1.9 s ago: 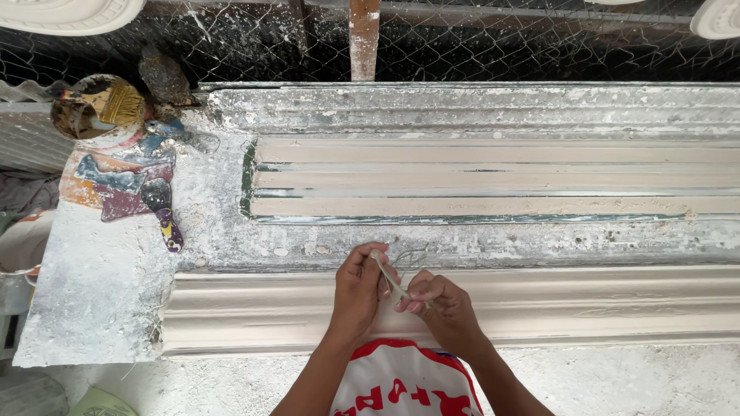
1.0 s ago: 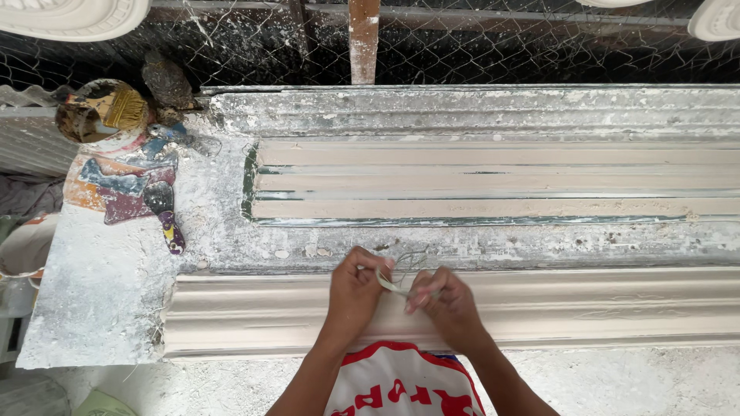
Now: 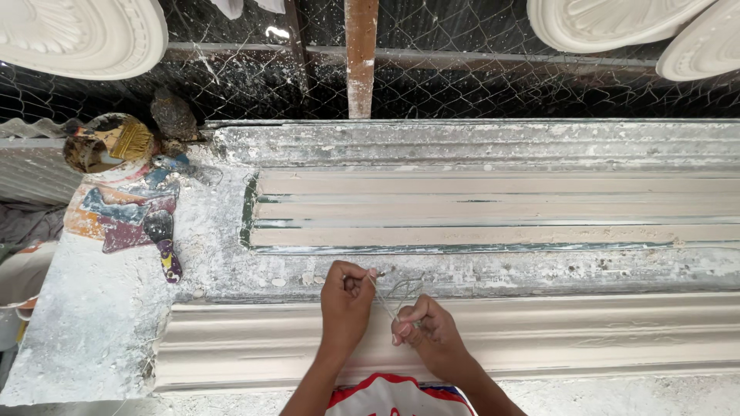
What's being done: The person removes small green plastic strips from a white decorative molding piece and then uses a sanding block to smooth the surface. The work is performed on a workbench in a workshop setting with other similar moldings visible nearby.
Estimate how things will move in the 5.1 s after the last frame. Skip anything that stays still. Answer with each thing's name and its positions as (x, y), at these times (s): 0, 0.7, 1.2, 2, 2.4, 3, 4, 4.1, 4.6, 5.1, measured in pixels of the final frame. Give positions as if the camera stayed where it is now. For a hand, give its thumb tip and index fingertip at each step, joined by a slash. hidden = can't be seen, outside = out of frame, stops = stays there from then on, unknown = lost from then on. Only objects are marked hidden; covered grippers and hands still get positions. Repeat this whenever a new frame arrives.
bunch of thin green plastic strips: (391, 303) (408, 304) (397, 293) (412, 313) (408, 287) (404, 283) (414, 265) (423, 265) (570, 246) outside
left hand: (373, 272)/(365, 276) (404, 336)/(401, 341) (369, 278)/(361, 283) (403, 330)/(401, 333) (397, 298)/(392, 299) (397, 287)/(387, 279) (409, 253)/(411, 243) (420, 252)/(422, 243) (605, 219)/(602, 215) outside
right hand: (405, 325)/(414, 326) (419, 289)/(419, 292) (405, 312)/(409, 312) (434, 309)/(434, 311) (421, 289)/(425, 271) (415, 286)/(417, 277) (416, 280)/(416, 282) (424, 280)/(422, 279) (575, 257)/(567, 264) outside

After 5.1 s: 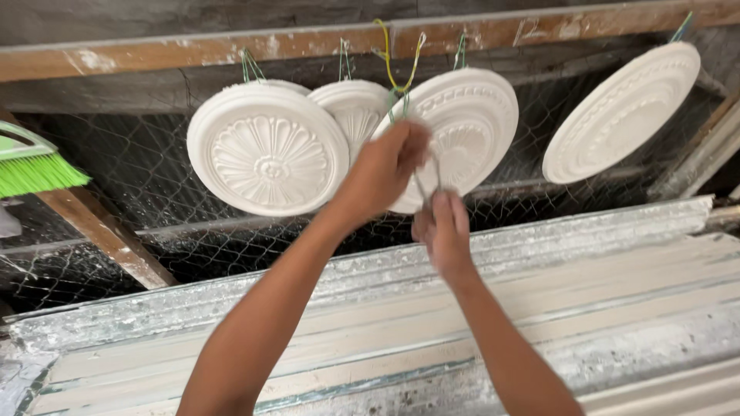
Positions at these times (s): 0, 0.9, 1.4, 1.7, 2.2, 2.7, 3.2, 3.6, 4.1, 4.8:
bunch of thin green plastic strips: (425, 176) (409, 128) hidden hidden hidden hidden hidden hidden hidden hidden
long green mold filled with plaster: (382, 341) (382, 341) (382, 341) (382, 341) (382, 341) (382, 341) (203, 342) (210, 340) (252, 346) (130, 348)
left hand: (421, 153)/(419, 140) (374, 156)/(372, 150) outside outside outside outside (38, 384)/(44, 399) (48, 375)/(54, 392) unknown
right hand: (440, 195)/(433, 209) (429, 149)/(420, 156) outside outside/(369, 413) outside outside (232, 377)/(231, 381) (256, 374)/(252, 385) (238, 389)/(241, 398) (207, 413)/outside

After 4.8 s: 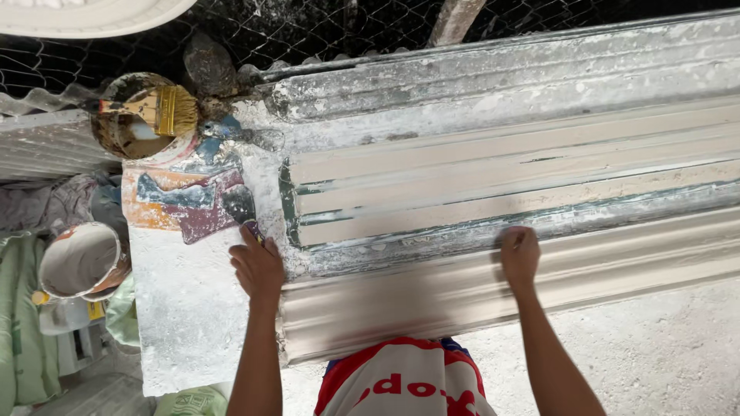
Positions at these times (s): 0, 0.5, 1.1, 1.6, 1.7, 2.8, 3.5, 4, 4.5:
scraper with purple and yellow handle: (247, 220) (262, 269) (313, 275) (176, 341) (177, 345) (249, 356) (303, 269) (296, 265) (312, 263)
left hand: (269, 240)/(240, 229) (284, 295)/(274, 277) (314, 308)/(318, 273) (189, 333)/(158, 332) (204, 334)/(181, 333) (261, 348)/(237, 348) (285, 299)/(310, 269) (277, 287)/(314, 268) (287, 281)/(323, 265)
right hand: (511, 229)/(513, 232) (469, 252)/(469, 241) (427, 265)/(422, 254) (375, 275)/(368, 271) (352, 273)/(345, 271) (388, 241)/(380, 234) (452, 264)/(455, 240) (455, 258)/(460, 232) (456, 255)/(462, 229)

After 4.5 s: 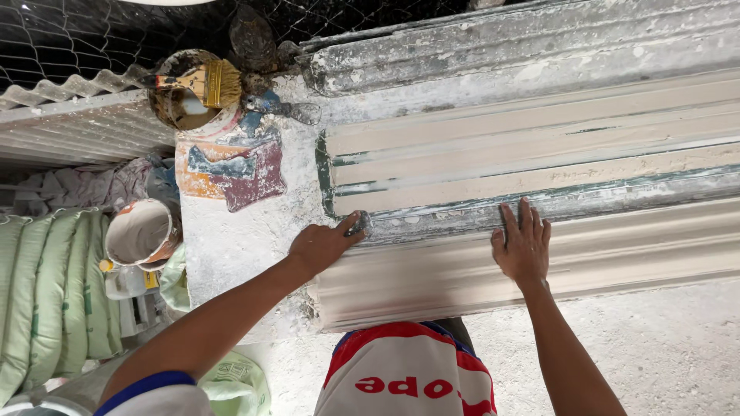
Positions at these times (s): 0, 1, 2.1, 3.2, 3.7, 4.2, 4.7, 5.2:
scraper with purple and yellow handle: (354, 225) (399, 211) (389, 274) (378, 231) (396, 231) (404, 227) (417, 223) (437, 224)
left hand: (329, 242)/(363, 230) (378, 228)/(405, 221) (405, 294)/(397, 267) (368, 247)/(396, 239) (391, 246)/(415, 238) (393, 241)/(424, 234) (404, 238)/(434, 230) (418, 243)/(449, 230)
right hand: (497, 228)/(504, 202) (489, 227)/(498, 200) (449, 217)/(440, 194) (563, 235)/(568, 207) (556, 232)/(562, 204) (550, 237)/(555, 208) (603, 236)/(614, 213) (607, 235)/(613, 215)

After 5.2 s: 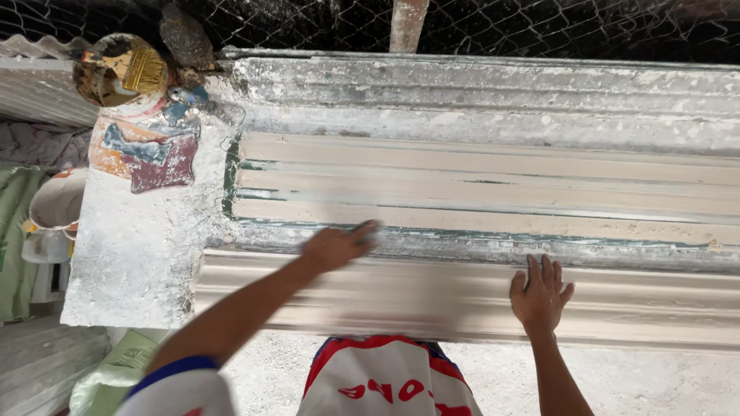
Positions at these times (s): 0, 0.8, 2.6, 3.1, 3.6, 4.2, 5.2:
scraper with purple and yellow handle: (364, 236) (282, 247) (353, 340) (378, 292) (415, 222) (518, 231) (556, 232)
left hand: (343, 251)/(375, 244) (276, 255)/(277, 246) (377, 347)/(349, 332) (392, 317)/(373, 288) (390, 247)/(420, 230) (491, 250)/(515, 237) (551, 245)/(554, 234)

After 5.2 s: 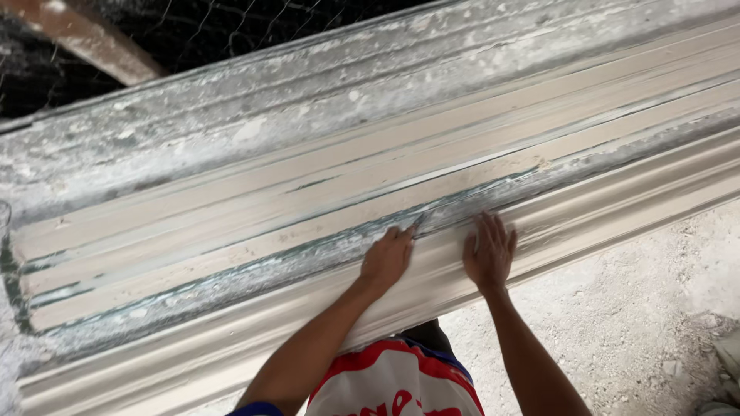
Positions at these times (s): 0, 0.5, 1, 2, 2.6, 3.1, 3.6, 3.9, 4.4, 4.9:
scraper with purple and yellow handle: (413, 228) (527, 183) (470, 188) (572, 158) (523, 176) (575, 164) (575, 165) (594, 157) (575, 155) (607, 149)
left hand: (410, 244)/(413, 230) (527, 192)/(524, 180) (457, 210)/(480, 189) (552, 174)/(576, 166) (502, 191)/(541, 176) (556, 187)/(572, 166) (564, 184)/(557, 170) (596, 172)/(580, 159) (566, 176)/(582, 153) (587, 173)/(607, 156)
right hand: (473, 232)/(477, 216) (555, 225)/(553, 218) (611, 161)/(614, 144) (620, 171)/(619, 157) (640, 146)/(643, 126) (648, 141)/(651, 120) (651, 138)/(655, 118) (659, 135)/(660, 116) (682, 148)/(684, 135) (685, 155)/(686, 142)

